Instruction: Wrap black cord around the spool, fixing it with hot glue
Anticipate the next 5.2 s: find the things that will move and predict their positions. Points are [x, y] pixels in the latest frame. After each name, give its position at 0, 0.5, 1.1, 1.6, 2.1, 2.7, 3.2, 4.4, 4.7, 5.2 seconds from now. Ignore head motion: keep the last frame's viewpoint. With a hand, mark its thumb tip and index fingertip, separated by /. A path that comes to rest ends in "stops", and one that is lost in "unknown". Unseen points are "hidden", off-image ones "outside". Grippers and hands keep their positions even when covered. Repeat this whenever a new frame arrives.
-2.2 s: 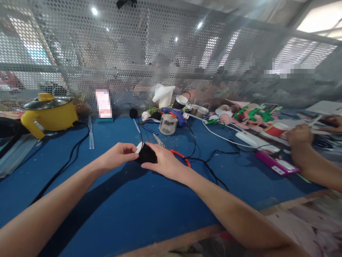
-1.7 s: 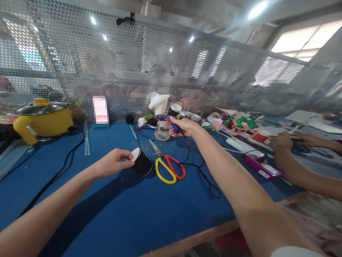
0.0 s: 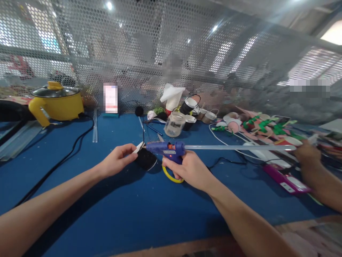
blue hot glue gun: [169, 150] [168, 152] [167, 154] [171, 149] [168, 153] [172, 147] [169, 153] [172, 147] [172, 147] [184, 124]
left hand: [139, 153]/[138, 158] [140, 153]/[139, 158] [140, 155]/[146, 147] [139, 156]/[144, 147] [139, 156]/[145, 146] [138, 157]/[143, 146] stops
right hand: [164, 160]/[167, 168] [164, 161]/[166, 169] [164, 162]/[169, 171] [166, 159]/[172, 168] [166, 161]/[172, 170] [167, 157]/[174, 168] [166, 161]/[171, 171] [167, 157]/[171, 166] [166, 156]/[170, 167] [181, 127]/[182, 132]

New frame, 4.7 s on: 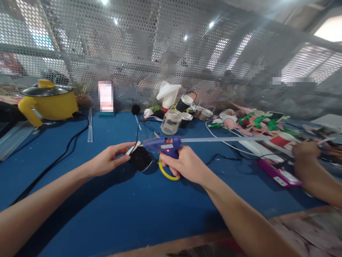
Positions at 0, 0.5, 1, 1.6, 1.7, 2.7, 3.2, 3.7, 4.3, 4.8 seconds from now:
blue hot glue gun: [167, 145] [179, 121] [177, 113] stops
black cord: [137, 133] [137, 133] [137, 133] [137, 141] [138, 140] [145, 141] [145, 141] [142, 137] stops
left hand: [132, 157]/[139, 143] [132, 155]/[137, 143] [131, 156]/[137, 143] [132, 157]/[138, 144] [132, 157]/[138, 144] [133, 157]/[140, 145] [133, 157]/[139, 145] [132, 157]/[139, 145] [133, 159]/[139, 154] [134, 162]/[135, 160]
right hand: [161, 155]/[165, 165] [176, 125]/[177, 130] [178, 108]/[176, 117] [131, 130]/[132, 139] [132, 130]/[132, 137] [148, 130]/[148, 136] [145, 133]/[146, 139] [142, 136]/[143, 142] [141, 138]/[143, 145] [143, 163]/[139, 150]

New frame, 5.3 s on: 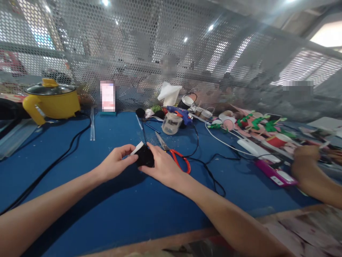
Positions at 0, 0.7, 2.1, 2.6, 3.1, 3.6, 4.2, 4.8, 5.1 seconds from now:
white spool wrapped in black cord: [144, 156] [145, 161] [152, 168] [154, 174] [149, 158] [147, 157] stops
blue hot glue gun: [179, 113] [179, 113] [179, 113] [179, 113] [179, 113] [180, 111] [179, 121] [166, 153] [166, 155]
black cord: [144, 136] [147, 140] [144, 141] [134, 153] [130, 148] stops
left hand: [139, 155]/[139, 158] [139, 157]/[137, 162] [144, 163]/[141, 169] [146, 169]/[144, 175] [142, 161]/[141, 164] [141, 161]/[138, 163] [140, 160]/[138, 163] [140, 156]/[136, 158] [141, 155]/[137, 160]
right hand: [140, 168]/[145, 143] [152, 151]/[146, 150] [177, 113]/[175, 115] [125, 132]/[119, 146] [174, 99]/[175, 106] [177, 116]/[180, 120] [173, 136]/[169, 134] [164, 162]/[163, 165] [164, 161]/[161, 163]

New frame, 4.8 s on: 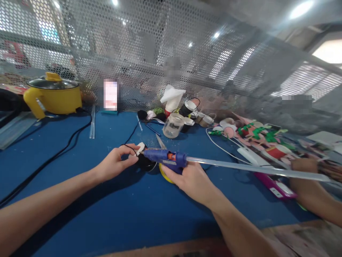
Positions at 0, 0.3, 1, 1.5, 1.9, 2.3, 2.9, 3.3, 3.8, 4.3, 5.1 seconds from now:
blue hot glue gun: [169, 158] [169, 159] [166, 161] [170, 155] [170, 155] [170, 154] [167, 160] [171, 155] [172, 154] [173, 150] [168, 159]
right hand: [164, 166]/[163, 169] [164, 165]/[162, 166] [163, 167]/[163, 171] [167, 161]/[163, 162] [167, 161]/[163, 163] [167, 161]/[163, 162] [164, 166]/[164, 169] [167, 163]/[166, 164] [167, 161]/[171, 169] [169, 158]/[173, 167] [165, 166]/[163, 166]

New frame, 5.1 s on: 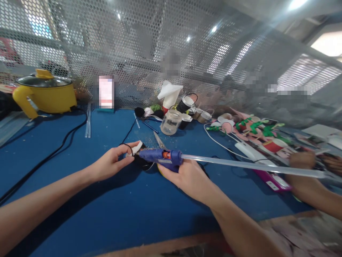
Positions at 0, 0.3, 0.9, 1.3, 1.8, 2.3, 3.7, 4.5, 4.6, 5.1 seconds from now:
white spool wrapped in black cord: [143, 156] [143, 157] [143, 157] [142, 156] [139, 151] [137, 148] [142, 158] [147, 165] stops
blue hot glue gun: [164, 157] [169, 148] [169, 149] [170, 144] [170, 138] [183, 108] [181, 113] stops
black cord: [127, 145] [127, 145] [126, 145] [126, 144] [122, 140] [121, 139] [134, 141] [148, 143] [149, 145] [153, 139]
left hand: [136, 157]/[131, 161] [135, 157]/[131, 161] [136, 157]/[131, 161] [135, 156]/[130, 160] [130, 150]/[127, 154] [129, 148]/[125, 152] [134, 156]/[130, 160] [138, 160]/[136, 166] [138, 161]/[135, 167] [135, 160]/[137, 165]
right hand: [162, 163]/[160, 164] [165, 156]/[169, 164] [164, 157]/[170, 167] [164, 157]/[169, 166] [164, 146]/[166, 153] [178, 109]/[178, 114] [132, 138]/[132, 144] [153, 141]/[153, 143] [153, 142]/[154, 144] [153, 143]/[158, 146]

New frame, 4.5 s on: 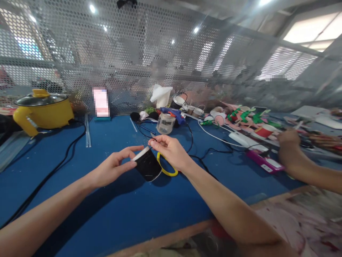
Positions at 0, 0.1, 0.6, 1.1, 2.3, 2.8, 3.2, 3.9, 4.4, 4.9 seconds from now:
white spool wrapped in black cord: [147, 164] [148, 165] [146, 163] [143, 163] [141, 170] [141, 173] [145, 177] [146, 175] [143, 166] [139, 161]
blue hot glue gun: [173, 114] [173, 114] [173, 114] [173, 114] [173, 114] [173, 114] [173, 114] [173, 114] [173, 112] [171, 125]
black cord: [146, 145] [148, 146] [150, 141] [147, 140] [142, 144] [141, 147] [142, 151] [135, 155] [131, 149] [129, 146]
left hand: [138, 161]/[138, 167] [138, 162]/[137, 168] [136, 161]/[138, 165] [134, 159]/[136, 161] [140, 162]/[134, 167] [140, 160]/[137, 167] [143, 167]/[139, 172] [142, 168]/[138, 171] [138, 161]/[135, 166] [135, 156]/[132, 160]
right hand: [150, 143]/[151, 144] [150, 143]/[152, 145] [150, 143]/[156, 146] [148, 147]/[151, 148] [144, 155]/[148, 158] [141, 158]/[146, 162] [139, 138]/[142, 138] [159, 102]/[161, 107] [172, 115]/[174, 117] [167, 140]/[163, 139]

